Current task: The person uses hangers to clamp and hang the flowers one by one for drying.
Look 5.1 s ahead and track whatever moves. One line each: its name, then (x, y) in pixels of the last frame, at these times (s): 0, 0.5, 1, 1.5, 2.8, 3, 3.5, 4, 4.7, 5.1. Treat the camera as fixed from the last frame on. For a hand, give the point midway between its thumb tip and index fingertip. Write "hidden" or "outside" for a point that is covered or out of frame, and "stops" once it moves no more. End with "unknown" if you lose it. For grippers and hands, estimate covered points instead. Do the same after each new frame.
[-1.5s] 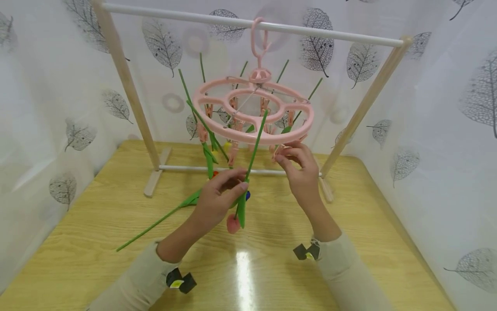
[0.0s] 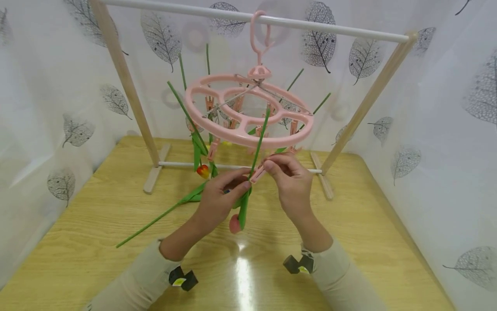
pink tulip: (251, 178) (251, 178) (250, 177) (252, 177) (265, 166) stops
white tulip: (177, 205) (177, 205) (177, 205) (177, 205) (177, 205) (177, 205) (177, 205) (180, 207) (186, 204) (208, 216)
left hand: (251, 178) (250, 178) (250, 176) (250, 175) (195, 189) (178, 198) (159, 213) (160, 217) (164, 211) (185, 219)
right hand: (265, 162) (264, 164) (265, 162) (266, 159) (297, 135) (296, 134) (294, 134) (291, 134) stops

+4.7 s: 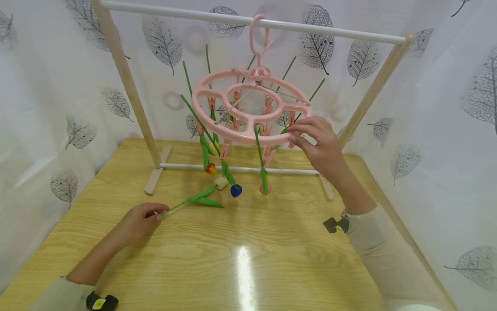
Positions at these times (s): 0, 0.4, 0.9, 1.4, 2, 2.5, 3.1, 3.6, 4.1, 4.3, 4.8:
white tulip: (185, 203) (206, 214) (227, 219) (240, 205) (254, 200) (260, 192) (269, 183) (265, 184) stops
left hand: (165, 213) (186, 221) (207, 225) (219, 211) (234, 202) (243, 201) (257, 193) (261, 193) (262, 195) (264, 198) (265, 198)
right hand: (289, 136) (289, 135) (290, 134) (284, 168) (256, 206) (262, 199) (267, 189) (263, 194) (268, 190) stops

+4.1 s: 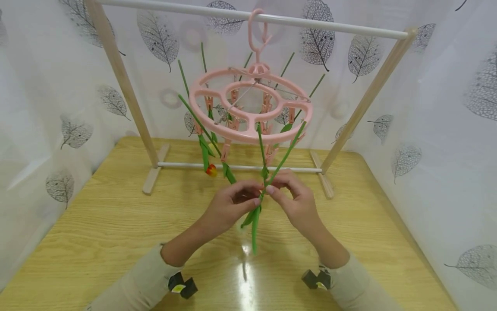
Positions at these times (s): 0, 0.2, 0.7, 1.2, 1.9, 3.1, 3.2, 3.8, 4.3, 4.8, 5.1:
white tulip: (265, 189) (266, 190) (267, 190) (264, 187) (262, 185) (255, 179) stops
left hand: (261, 196) (263, 198) (264, 198) (262, 196) (261, 196) (254, 186) stops
right hand: (267, 190) (270, 189) (270, 187) (305, 141) (308, 121) (270, 141) (266, 142) (252, 139) (262, 139) (276, 136) (288, 144)

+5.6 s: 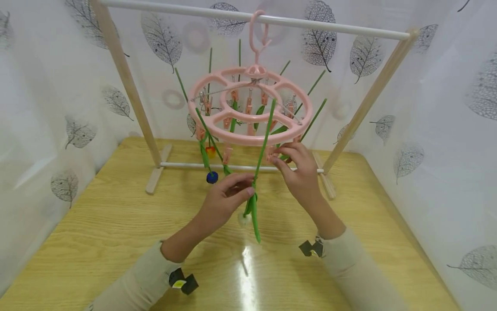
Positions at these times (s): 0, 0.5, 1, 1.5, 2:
white tulip: (256, 178) (255, 178) (254, 169) (259, 165) (263, 168)
left hand: (254, 184) (253, 183) (253, 175) (258, 171) (261, 171)

